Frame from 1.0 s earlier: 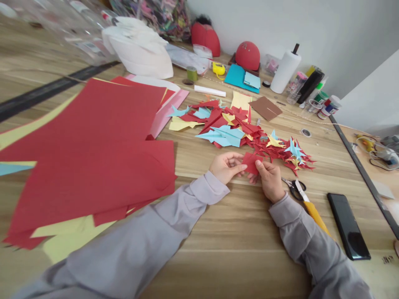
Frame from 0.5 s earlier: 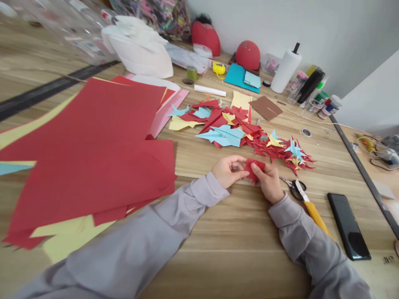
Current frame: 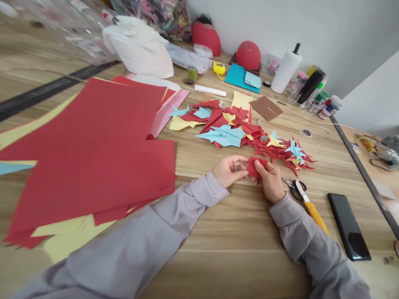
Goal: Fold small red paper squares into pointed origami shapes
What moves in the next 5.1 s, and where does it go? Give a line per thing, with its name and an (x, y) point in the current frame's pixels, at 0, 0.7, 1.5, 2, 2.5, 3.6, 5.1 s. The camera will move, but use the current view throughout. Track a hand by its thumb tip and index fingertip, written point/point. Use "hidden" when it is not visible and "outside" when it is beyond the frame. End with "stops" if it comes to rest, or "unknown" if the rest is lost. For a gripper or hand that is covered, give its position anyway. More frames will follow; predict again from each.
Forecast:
small red origami paper: (257, 167) (258, 163) (254, 166) (250, 167) (251, 177) (247, 173) (248, 174)
left hand: (252, 175)/(250, 162) (251, 172)/(250, 160) (254, 173)/(249, 161) (253, 178)/(251, 163) (251, 172)/(251, 163) (246, 165)/(247, 163) (248, 165)/(248, 167)
right hand: (256, 161)/(251, 169) (253, 164)/(251, 170) (251, 165)/(249, 175) (250, 167)/(247, 174) (249, 168)/(253, 180) (251, 168)/(248, 167) (250, 167)/(249, 171)

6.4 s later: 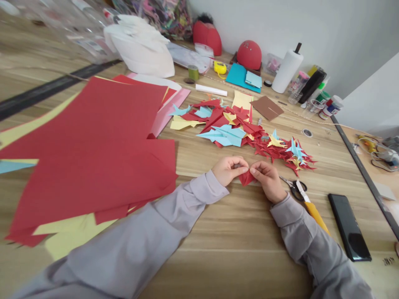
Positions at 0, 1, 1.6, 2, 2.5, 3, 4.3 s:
small red origami paper: (247, 177) (249, 173) (251, 171) (249, 170) (246, 171) (251, 166) (248, 168)
left hand: (250, 169)/(249, 171) (249, 164)/(247, 166) (250, 168)/(250, 162) (249, 165)/(250, 161) (249, 162)/(248, 158) (251, 168)/(251, 166) (249, 164)/(247, 161)
right hand: (251, 169)/(251, 172) (256, 165)/(257, 170) (258, 163)/(257, 167) (252, 169)/(253, 162) (253, 166)/(251, 172) (256, 162)/(255, 168) (253, 165)/(254, 163)

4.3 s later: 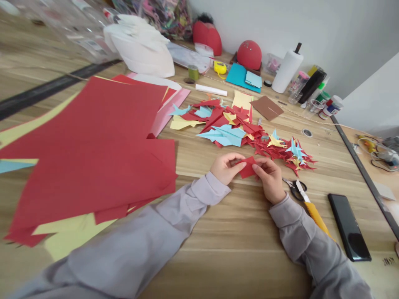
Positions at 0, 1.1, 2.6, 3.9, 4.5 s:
small red origami paper: (248, 168) (246, 172) (249, 160) (253, 158) (253, 159)

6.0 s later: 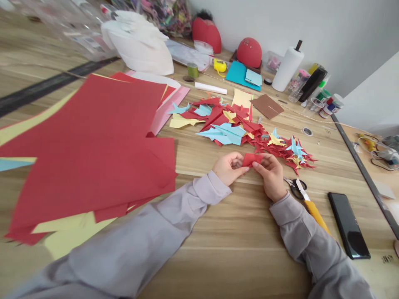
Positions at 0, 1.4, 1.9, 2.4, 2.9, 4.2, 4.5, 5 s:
left hand: (252, 170)/(247, 164) (248, 168)/(249, 158) (251, 168)/(247, 161) (252, 171)/(248, 160) (252, 167)/(246, 158) (251, 167)/(247, 154) (251, 164)/(245, 153) (250, 161)/(245, 150)
right hand: (254, 164)/(259, 157) (257, 160)/(260, 162) (256, 162)/(258, 163) (250, 166)/(255, 168) (257, 161)/(254, 166) (253, 163)/(252, 171) (255, 162)/(255, 170) (257, 161)/(258, 170)

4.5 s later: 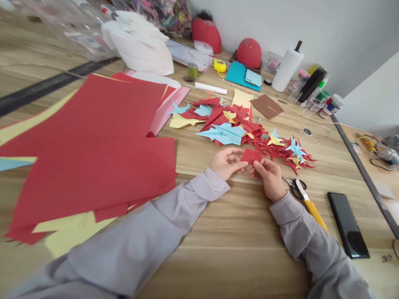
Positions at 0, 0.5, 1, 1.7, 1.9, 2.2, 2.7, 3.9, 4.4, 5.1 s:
small red origami paper: (251, 157) (254, 156) (253, 160) (251, 160) (251, 160) (251, 162) (255, 159) (251, 160) (249, 163) (245, 165)
left hand: (251, 164)/(245, 153) (250, 161)/(245, 150) (251, 163)/(247, 153) (252, 168)/(247, 156) (251, 169)/(248, 155) (251, 170)/(248, 156) (251, 165)/(246, 151) (249, 162)/(245, 155) (247, 158)/(244, 154) (245, 156)/(244, 152)
right hand: (255, 162)/(254, 170) (257, 161)/(258, 170) (258, 159)/(256, 172) (250, 165)/(250, 172) (250, 164)/(250, 171) (248, 168)/(247, 172) (253, 165)/(257, 172) (251, 166)/(251, 172) (251, 167)/(253, 157) (251, 169)/(245, 164)

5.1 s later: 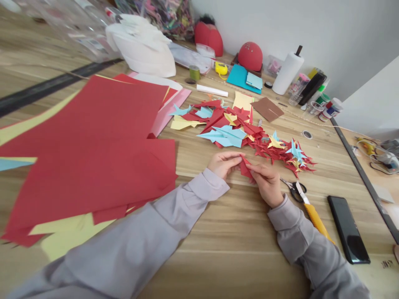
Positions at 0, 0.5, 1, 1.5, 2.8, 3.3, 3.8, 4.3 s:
left hand: (245, 159)/(244, 154) (248, 161)/(245, 155) (250, 163)/(247, 159) (247, 161)/(247, 159) (251, 166)/(249, 164) (251, 167)/(249, 165) (249, 163)/(248, 162) (250, 167)/(248, 163)
right hand: (252, 172)/(245, 167) (249, 174)/(243, 168) (247, 170)/(245, 172) stops

